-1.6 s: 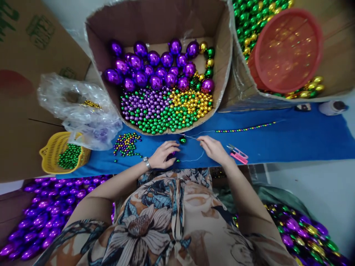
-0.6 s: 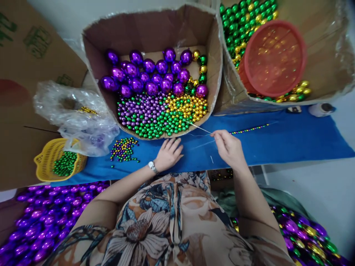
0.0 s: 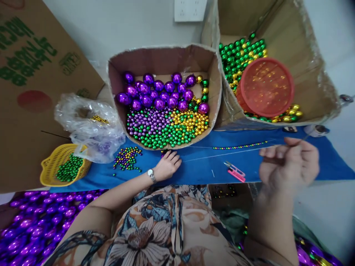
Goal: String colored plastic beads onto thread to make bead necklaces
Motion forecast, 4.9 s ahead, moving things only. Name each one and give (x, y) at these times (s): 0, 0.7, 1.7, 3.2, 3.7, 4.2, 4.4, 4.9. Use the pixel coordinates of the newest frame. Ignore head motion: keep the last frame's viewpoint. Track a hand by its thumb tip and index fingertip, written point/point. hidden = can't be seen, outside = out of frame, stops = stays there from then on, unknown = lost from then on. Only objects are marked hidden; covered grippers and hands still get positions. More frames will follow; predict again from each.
long needle with thread: (307, 137) (236, 137) (212, 140) (191, 148) (188, 153) (187, 155) (188, 156) (187, 150)
large gold bead: hidden hidden hidden (175, 132) (178, 143) (177, 146) (178, 147) (190, 152)
large shiny purple bead: hidden hidden (205, 93) (204, 108) stops
left hand: (176, 166)/(181, 162) (190, 112)/(193, 109) (201, 101)/(199, 95) (176, 133)/(178, 125) (183, 148)/(180, 138) (182, 151)/(179, 140) (184, 154)/(180, 143) (159, 130)/(162, 130)
right hand: (303, 146)/(293, 143) (236, 157)/(231, 153) (218, 153)/(212, 150) (201, 159)/(198, 155) (196, 162)/(193, 159) (195, 164)/(191, 160) (194, 164)/(190, 161) (196, 161)/(193, 159)

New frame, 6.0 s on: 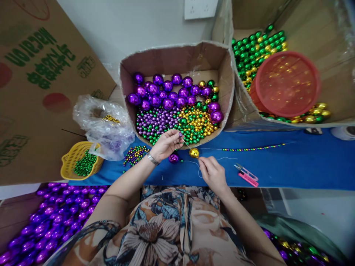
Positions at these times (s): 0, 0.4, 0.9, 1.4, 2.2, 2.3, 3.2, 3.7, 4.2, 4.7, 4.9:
long needle with thread: (189, 147) (194, 144) (197, 142) (193, 141) (197, 147) (197, 147) (199, 149) (209, 149) (209, 147) (204, 148) (203, 148)
large gold bead: (194, 153) (199, 152) (202, 151) (199, 151) (200, 154) (201, 155) (202, 155) (211, 156) (212, 156) (207, 156) (207, 156)
small light purple bead: (181, 140) (195, 146) (199, 145) (195, 146) (197, 149) (198, 150) (199, 150) (209, 150) (209, 150) (204, 151) (204, 150)
large green bead: hidden hidden (185, 120) (187, 128) (191, 137) (193, 138) (195, 143) (207, 142) (206, 141) (200, 143) (200, 143)
small gold bead: hidden hidden hidden hidden hidden hidden hidden hidden (206, 127) (200, 131) (199, 133)
left hand: (180, 134)/(179, 134) (188, 135)/(188, 131) (189, 121)/(188, 116) (190, 130)/(186, 123) (196, 141)/(191, 132) (196, 141)/(192, 133) (201, 147)/(195, 137) (211, 133)/(212, 130) (206, 125)/(205, 125) (201, 131)/(198, 129) (200, 133)/(197, 130)
right hand: (201, 162)/(198, 159) (204, 161)/(200, 158) (207, 160)/(204, 158) (204, 161)/(201, 159) (205, 162)/(207, 154) (206, 163)/(207, 155) (207, 164)/(209, 156) (215, 165)/(218, 157) (217, 164)/(219, 157) (213, 165)/(214, 158) (213, 165)/(213, 158)

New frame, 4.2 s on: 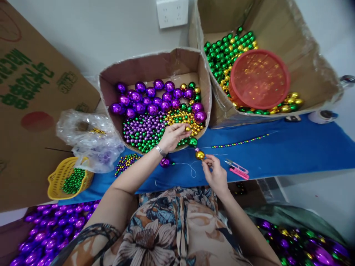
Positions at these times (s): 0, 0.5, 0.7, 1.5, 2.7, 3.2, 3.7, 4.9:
long needle with thread: (196, 147) (190, 148) (190, 149) (196, 148) (320, 133) (294, 129) (272, 130) (193, 153)
large gold bead: (200, 155) (196, 156) (196, 156) (188, 161) (199, 161) (185, 160) (172, 158) (172, 158)
small light purple bead: (197, 150) (192, 151) (192, 151) hidden (212, 157) (194, 159) (178, 160) (178, 160)
large green bead: (193, 142) (188, 144) (188, 144) (185, 156) (220, 156) (200, 161) (182, 165) (182, 165)
small gold bead: (188, 129) (182, 133) (182, 135) hidden (228, 155) (207, 162) (188, 168) (188, 168)
large shiny purple bead: (200, 117) (200, 117) (200, 117) (200, 117) (200, 117) (200, 117) (200, 116) (184, 142)
left hand: (188, 126)/(188, 126) (182, 133)/(181, 131) (183, 135)/(180, 133) (194, 147)/(193, 147) (165, 163)/(167, 163) (209, 166)/(212, 157) (200, 122)/(199, 117) (188, 147)/(181, 135)
right hand: (205, 163)/(206, 155) (201, 164)/(201, 157) (201, 165)/(200, 157) (197, 158)/(194, 150) (318, 135)/(303, 135) (285, 136)/(276, 131) (259, 147)/(252, 143) (198, 162)/(194, 160)

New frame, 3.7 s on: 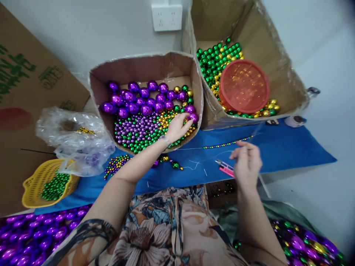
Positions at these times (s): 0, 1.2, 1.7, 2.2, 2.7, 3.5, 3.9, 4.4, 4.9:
long needle with thread: (256, 132) (187, 153) (184, 157) (190, 141) (192, 140) (183, 146) (191, 149) (190, 147) (191, 146)
large shiny purple bead: (193, 117) (178, 142) (178, 151) (194, 151) (196, 150) (188, 153) (188, 158) (191, 160) (191, 160)
small green bead: hidden hidden hidden hidden (187, 128) (180, 142) hidden hidden hidden
left hand: (193, 123)/(192, 119) (182, 147)/(175, 136) (178, 152)/(173, 141) (194, 128)/(196, 126) (189, 126)/(189, 126) (183, 143)/(181, 137) (187, 148)/(187, 148) (180, 116)/(183, 119) (183, 109)/(186, 100)
right hand: (246, 147)/(239, 143) (191, 162)/(187, 160) (188, 163)/(184, 161) (198, 162)/(195, 160) (200, 161)/(197, 160) (194, 163)/(192, 160) (195, 161)/(193, 155) (193, 156)/(188, 151) (193, 155)/(188, 150)

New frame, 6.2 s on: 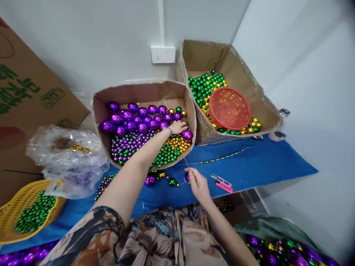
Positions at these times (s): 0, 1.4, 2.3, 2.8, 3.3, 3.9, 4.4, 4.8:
long needle with thread: (186, 163) (181, 161) (173, 170) (175, 172) (174, 173) (173, 166) (183, 163) (181, 164)
large shiny purple bead: (187, 134) (170, 145) stops
large gold bead: hidden (164, 146) (161, 156) (163, 162) (162, 165) (176, 170) (187, 170) (187, 171)
left hand: (187, 128)/(186, 128) (168, 148)/(167, 141) (158, 155)/(160, 150) (166, 166)/(160, 153) (167, 170)/(160, 153) (156, 163)/(155, 154) (142, 152)/(144, 148) (159, 157)/(161, 154)
right hand: (190, 172)/(185, 171) (188, 165)/(183, 162) (183, 183)/(178, 178) (183, 182)/(180, 178) (182, 182)/(178, 178) (184, 181)/(179, 177) (191, 179)/(187, 177) (194, 181)/(190, 179)

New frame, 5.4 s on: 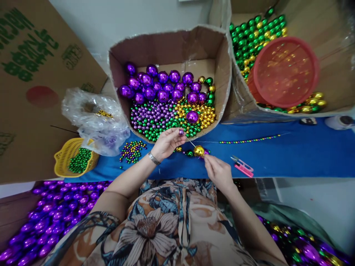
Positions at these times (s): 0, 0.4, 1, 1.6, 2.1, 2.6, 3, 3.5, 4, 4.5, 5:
long needle with thread: (192, 145) (193, 144) (195, 138) (191, 139) (191, 142) (193, 143) (198, 145) (203, 141) (196, 142) (207, 141) (219, 144)
large gold bead: (199, 151) (199, 150) (203, 148) (199, 148) (199, 149) (200, 151) (201, 153) (207, 150) (201, 150) (212, 147) (219, 150)
small light purple bead: (181, 132) (184, 135) (198, 142) (194, 143) (194, 143) (195, 146) (199, 147) (205, 144) (198, 144) (208, 142) hidden
large green bead: hidden hidden hidden (181, 129) (185, 136) (186, 137) (196, 139) (201, 135) (192, 136) (202, 136) (213, 148)
small gold bead: hidden hidden hidden hidden hidden hidden hidden hidden (185, 125) (199, 130) hidden
left hand: (181, 130)/(182, 130) (184, 132)/(181, 131) (181, 128)/(182, 121) (183, 132)/(184, 123) (190, 142)/(187, 132) (192, 142)/(187, 133) (192, 136)/(195, 129) (182, 114)/(184, 111) (186, 124)/(187, 123) (203, 133)/(201, 129) (221, 138)/(219, 137)
right hand: (206, 160)/(202, 156) (207, 159)/(203, 155) (208, 158)/(204, 154) (206, 156)/(202, 153) (206, 156)/(202, 152) (208, 158)/(204, 153) (206, 158)/(206, 153) (211, 157)/(212, 151) (207, 157)/(208, 150) (217, 154)/(217, 147) (220, 153)/(217, 144)

